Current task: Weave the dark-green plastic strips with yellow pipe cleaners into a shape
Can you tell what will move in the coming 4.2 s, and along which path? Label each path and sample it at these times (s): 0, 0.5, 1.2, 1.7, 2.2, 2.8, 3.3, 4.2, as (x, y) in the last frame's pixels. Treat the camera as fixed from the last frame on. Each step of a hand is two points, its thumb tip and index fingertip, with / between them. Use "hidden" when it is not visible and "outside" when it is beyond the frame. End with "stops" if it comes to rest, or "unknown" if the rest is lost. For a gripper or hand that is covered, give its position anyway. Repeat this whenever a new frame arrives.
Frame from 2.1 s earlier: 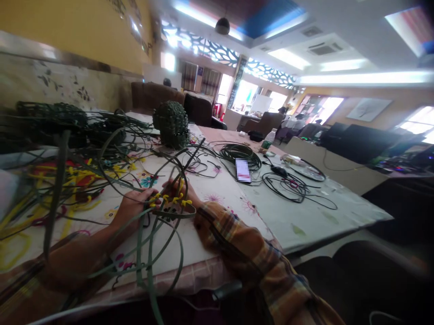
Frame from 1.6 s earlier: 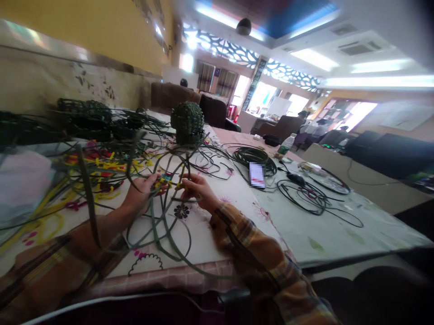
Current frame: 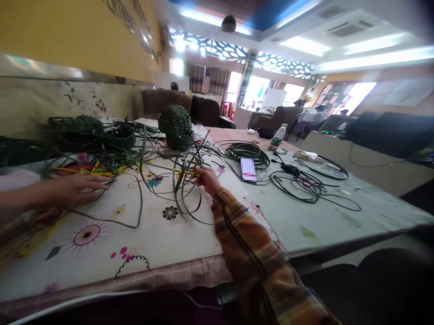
dark-green plastic strips woven with yellow pipe cleaners: (183, 176) (181, 175) (175, 189) stops
left hand: (103, 195)/(108, 189) (160, 208)/(172, 199) (169, 197)/(172, 196) (169, 198)/(171, 194) (169, 201)/(175, 191) (168, 202)/(176, 191) (167, 202)/(177, 192) (167, 203)/(177, 196)
right hand: (195, 169)/(194, 170) (191, 170)/(189, 171) (182, 183)/(189, 186) (182, 183)/(188, 184) (187, 187)/(185, 184) stops

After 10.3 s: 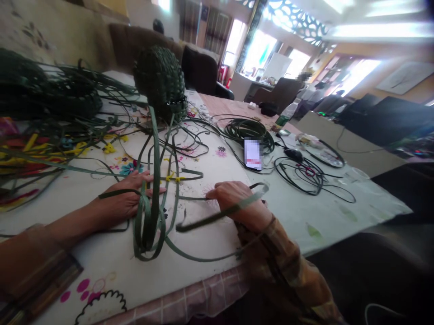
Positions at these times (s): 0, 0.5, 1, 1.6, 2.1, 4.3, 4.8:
left hand: (150, 199)/(161, 191) (150, 201)/(161, 190) (151, 201)/(162, 189) (150, 202)/(163, 189) (151, 201)/(161, 192) (152, 213)/(153, 205) (147, 190)/(152, 189)
right hand: (219, 197)/(209, 200) (204, 190)/(197, 190) (200, 190)/(195, 189) (204, 189)/(200, 185) (196, 191)/(193, 188) (170, 193)/(168, 195) (170, 196)/(164, 194)

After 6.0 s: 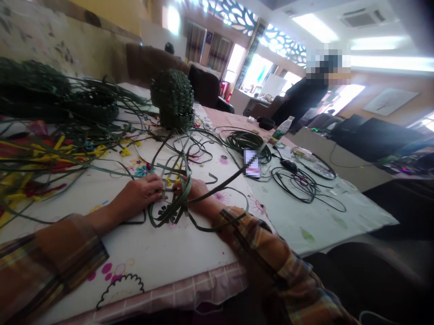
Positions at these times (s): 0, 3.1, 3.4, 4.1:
right hand: (175, 190)/(173, 190) (192, 192)/(193, 196) (193, 191)/(193, 196) (189, 191)/(178, 187)

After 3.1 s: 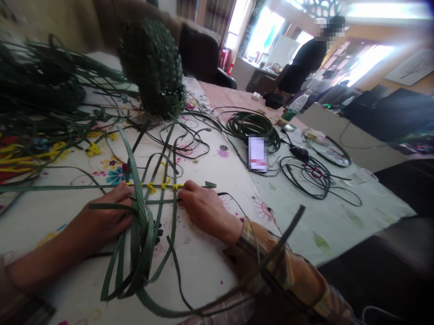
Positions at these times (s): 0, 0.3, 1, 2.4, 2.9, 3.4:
right hand: (182, 201)/(184, 206) (183, 200)/(184, 205) (177, 201)/(164, 195) (180, 193)/(175, 188) (176, 197)/(170, 183) (182, 200)/(163, 193)

